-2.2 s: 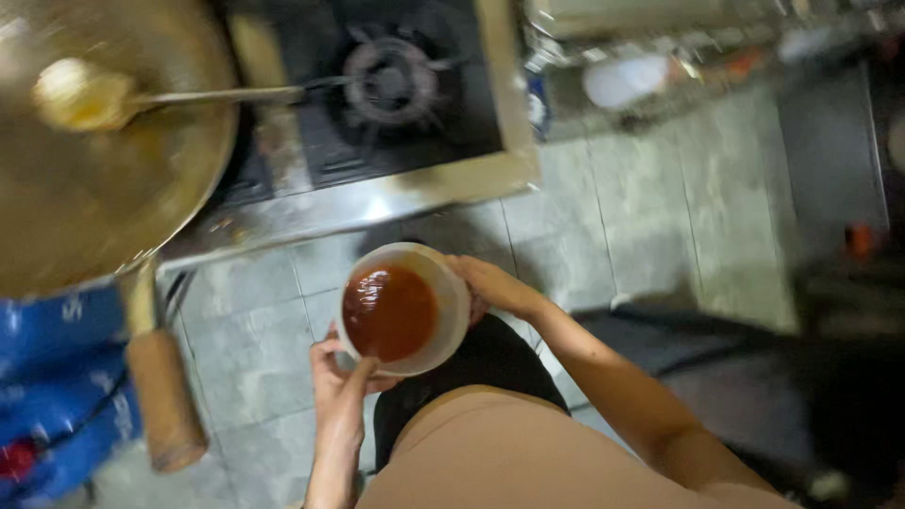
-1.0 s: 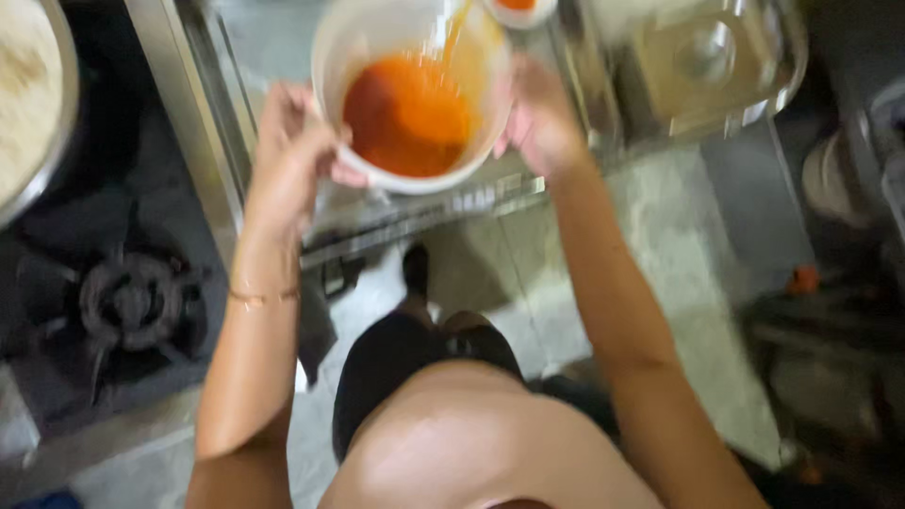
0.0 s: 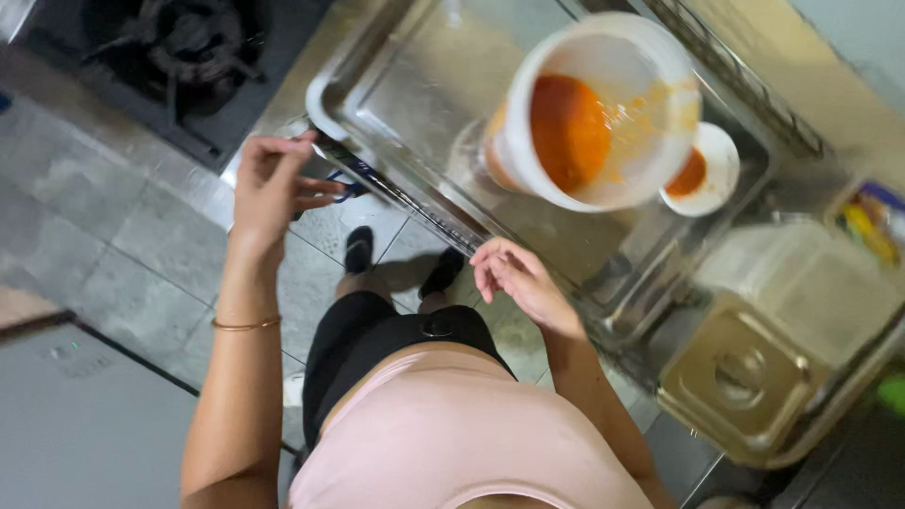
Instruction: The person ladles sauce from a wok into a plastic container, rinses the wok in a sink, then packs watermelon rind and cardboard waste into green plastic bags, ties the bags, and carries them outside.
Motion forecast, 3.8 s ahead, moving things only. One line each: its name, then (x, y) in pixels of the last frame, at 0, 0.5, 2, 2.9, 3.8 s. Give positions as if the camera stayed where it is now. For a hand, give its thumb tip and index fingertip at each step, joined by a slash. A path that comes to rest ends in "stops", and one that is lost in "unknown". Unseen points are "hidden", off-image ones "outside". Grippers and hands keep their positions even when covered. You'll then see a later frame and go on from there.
wok with wooden handle: hidden hidden outside (835, 343) outside
left hand: (302, 148)/(294, 152) outside outside outside outside
right hand: (496, 262)/(479, 266) (205, 201)/(205, 211) outside outside outside

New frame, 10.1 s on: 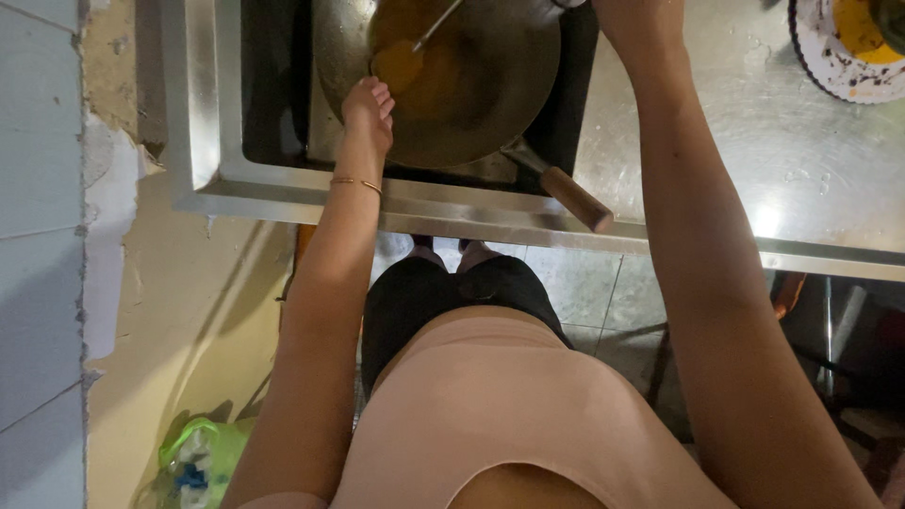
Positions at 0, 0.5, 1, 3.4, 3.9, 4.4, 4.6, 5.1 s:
left hand: (371, 52)/(392, 62) (352, 54)/(372, 61) (403, 39)/(411, 41) unknown

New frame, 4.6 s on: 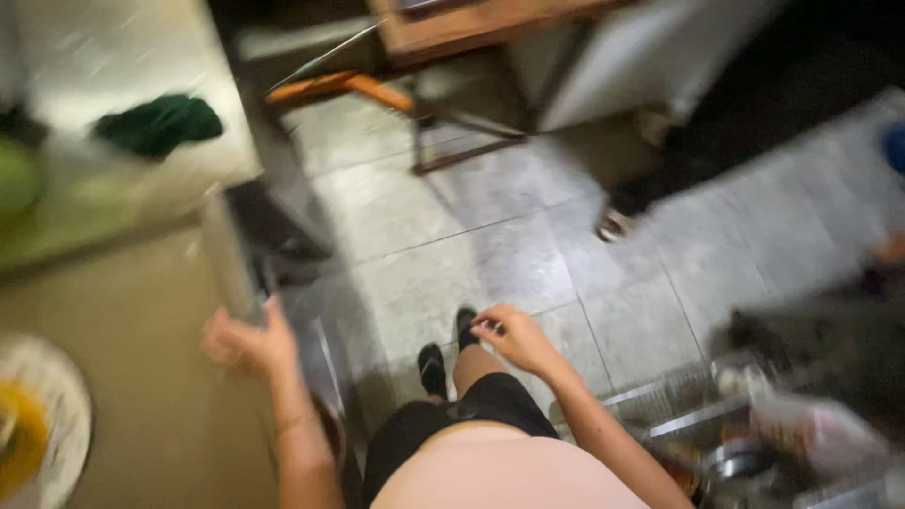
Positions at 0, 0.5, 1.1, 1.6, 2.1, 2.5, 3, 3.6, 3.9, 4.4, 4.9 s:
dark green cloth: (160, 124) (160, 124) (159, 95) (161, 72) (294, 16) outside outside outside stops
left hand: (271, 294)/(211, 303) (215, 134)/(164, 107) (199, 77)/(168, 51) (155, 52)/(117, 20) (298, 2)/outside outside outside outside outside outside outside
right hand: (474, 331)/(475, 322) (477, 216)/(477, 211) (457, 176)/(461, 174) (449, 184)/(456, 184) (484, 119)/(489, 121) (612, 30)/(615, 33) outside outside outside stops

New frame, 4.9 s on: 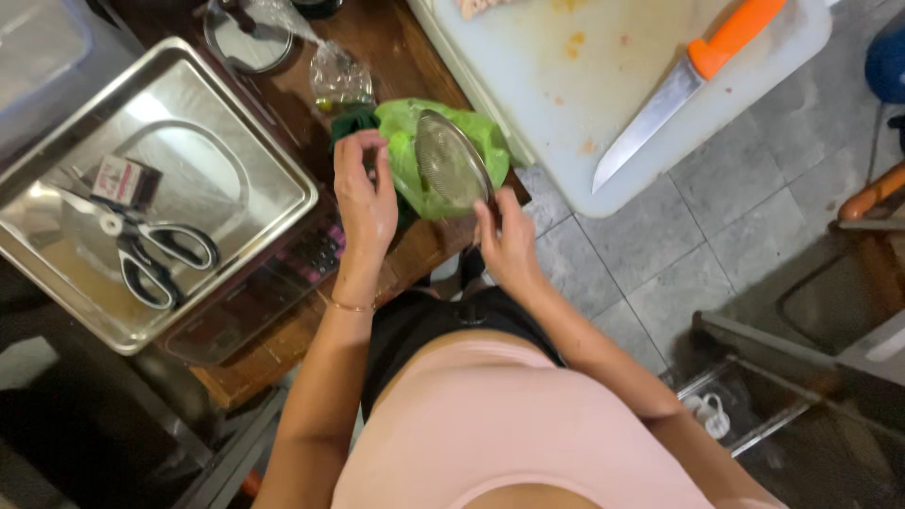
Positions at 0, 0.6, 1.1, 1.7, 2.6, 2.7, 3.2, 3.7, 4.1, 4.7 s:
round metal mesh strainer: (452, 161) (448, 167) (441, 169) (445, 161) (397, 148) (371, 155) (160, 315) outside outside outside
left hand: (384, 149)/(380, 140) (357, 165)/(336, 143) (352, 191)/(328, 168) (354, 190)/(331, 168) (340, 234)/(333, 230) (324, 251)/(319, 247) (213, 381)/(215, 377) outside outside outside
right hand: (478, 203)/(486, 203) (481, 207)/(487, 204) (483, 208)/(489, 200) (486, 217)/(486, 205) (458, 180)/(443, 169) (436, 183)/(421, 174) (257, 303)/(231, 313) outside outside outside

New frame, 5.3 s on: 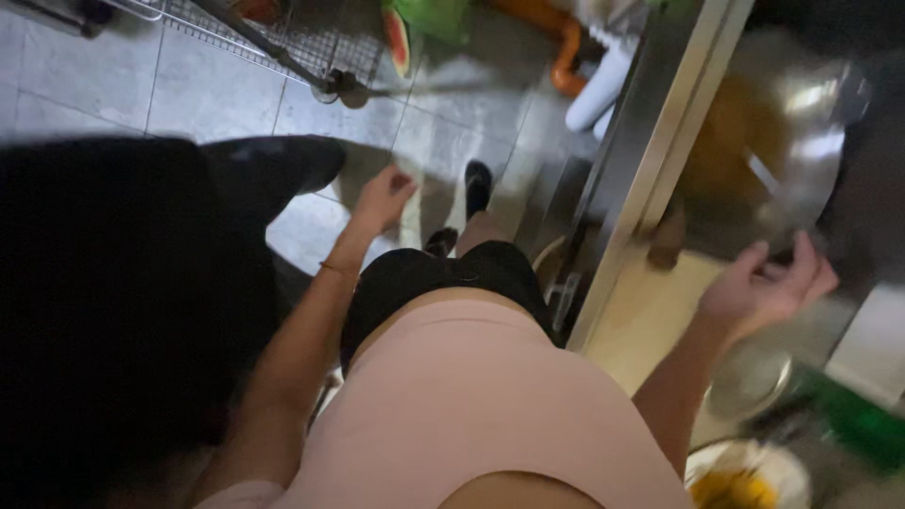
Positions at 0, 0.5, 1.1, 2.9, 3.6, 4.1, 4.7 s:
green plastic trash bag: (431, 20) (431, 20) (431, 20) (413, 21) (412, 5) (412, 17) (472, 16)
watermelon rind: (397, 41) (397, 41) (397, 41) (397, 41) (429, 79) outside (436, 10)
left hand: (421, 178)/(411, 171) (407, 132)/(398, 133) (407, 36)/(393, 35) unknown
right hand: (765, 256)/(801, 235) (563, 47)/(566, 23) outside outside (446, 66)/(450, 70) outside (517, 38)/(531, 5)

